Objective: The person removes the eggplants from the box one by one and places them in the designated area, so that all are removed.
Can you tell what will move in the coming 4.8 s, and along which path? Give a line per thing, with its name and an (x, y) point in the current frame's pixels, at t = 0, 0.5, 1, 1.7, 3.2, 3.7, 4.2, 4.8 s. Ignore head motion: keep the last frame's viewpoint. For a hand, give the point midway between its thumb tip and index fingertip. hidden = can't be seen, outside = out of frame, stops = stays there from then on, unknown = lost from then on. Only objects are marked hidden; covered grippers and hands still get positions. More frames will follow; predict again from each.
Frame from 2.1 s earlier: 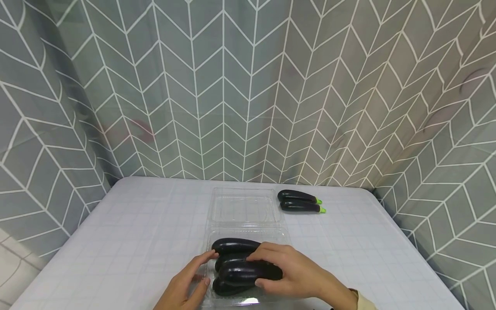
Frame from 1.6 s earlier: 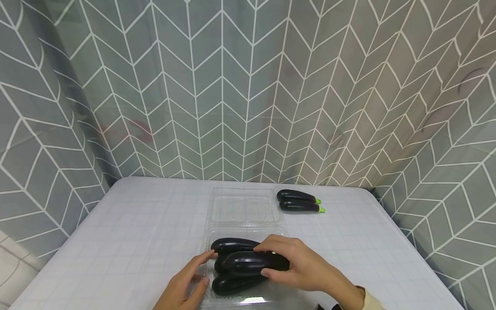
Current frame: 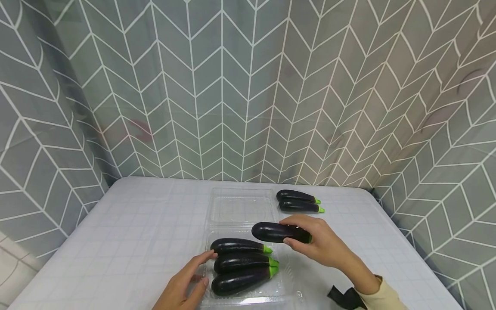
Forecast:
dark purple eggplant with green stem: (281, 232) (287, 227) (293, 220) (299, 213) (304, 208) (305, 211) (303, 214) (303, 216)
right hand: (281, 235) (288, 228) (294, 221) (301, 213) (306, 209) (306, 212) (304, 215) (303, 217)

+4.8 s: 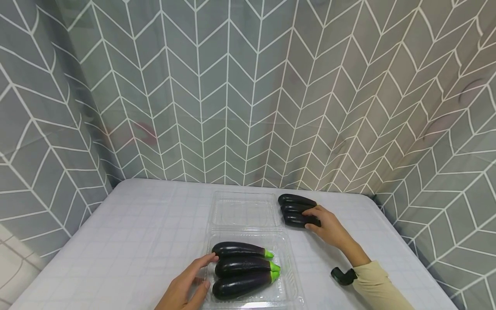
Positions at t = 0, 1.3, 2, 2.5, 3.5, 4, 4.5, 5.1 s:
dark purple eggplant with green stem: (244, 284) (244, 284) (244, 284) (244, 284) (245, 260) (245, 257) (245, 250) (246, 247)
clear plastic clamshell box: (249, 252) (244, 241) stops
left hand: (212, 272) (209, 261) stops
right hand: (305, 222) (293, 225) (269, 242) (253, 258) (251, 269) (251, 267) (251, 261) (252, 258)

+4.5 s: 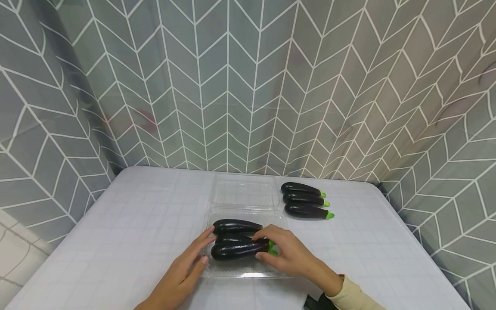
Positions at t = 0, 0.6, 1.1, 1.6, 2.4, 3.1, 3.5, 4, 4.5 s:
dark purple eggplant with green stem: (242, 249) (243, 246) (246, 242) (255, 231) (275, 221) (288, 218) (295, 214) (304, 213) (310, 211)
right hand: (253, 251) (253, 248) (256, 244) (267, 234) (286, 226) (299, 224) (306, 221) (314, 218) (320, 216)

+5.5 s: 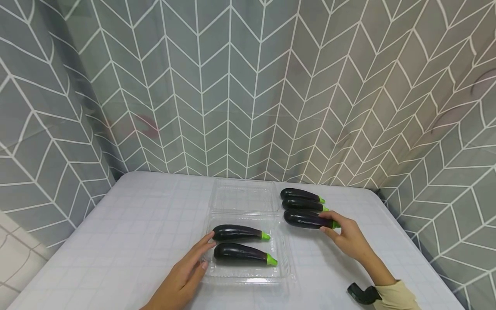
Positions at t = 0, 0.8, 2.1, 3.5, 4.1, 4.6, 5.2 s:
right hand: (319, 224) (321, 227) (313, 226) (267, 241) (255, 250) (248, 257) (245, 259)

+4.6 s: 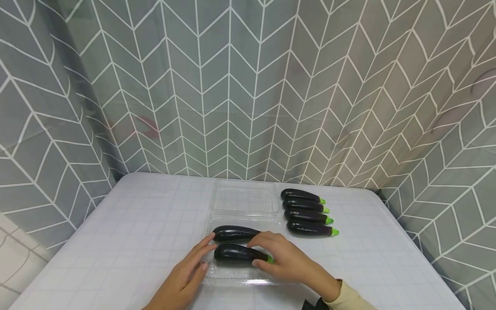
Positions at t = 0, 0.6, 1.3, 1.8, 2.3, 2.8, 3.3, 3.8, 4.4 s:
dark purple eggplant with green stem: (244, 253) (244, 252) (244, 252) (244, 250) (244, 249) (246, 245) (248, 243) (252, 239) (260, 236)
right hand: (248, 257) (245, 259) (245, 258) (245, 255) (245, 254) (248, 250) (250, 246) (255, 243) (262, 242)

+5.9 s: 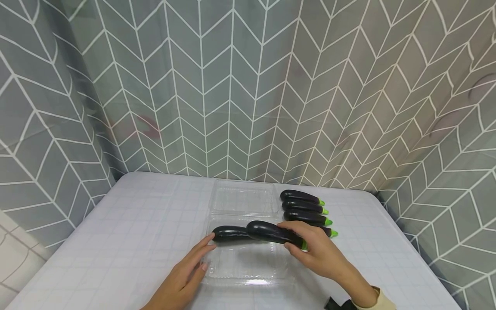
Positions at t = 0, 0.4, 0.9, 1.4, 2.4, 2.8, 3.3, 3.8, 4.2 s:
dark purple eggplant with green stem: (277, 233) (282, 233) (287, 232) (291, 233) (302, 233) (305, 233) (310, 233) stops
right hand: (280, 238) (286, 238) (291, 237) (296, 238) (307, 238) (310, 238) (315, 238) (320, 237) (321, 240)

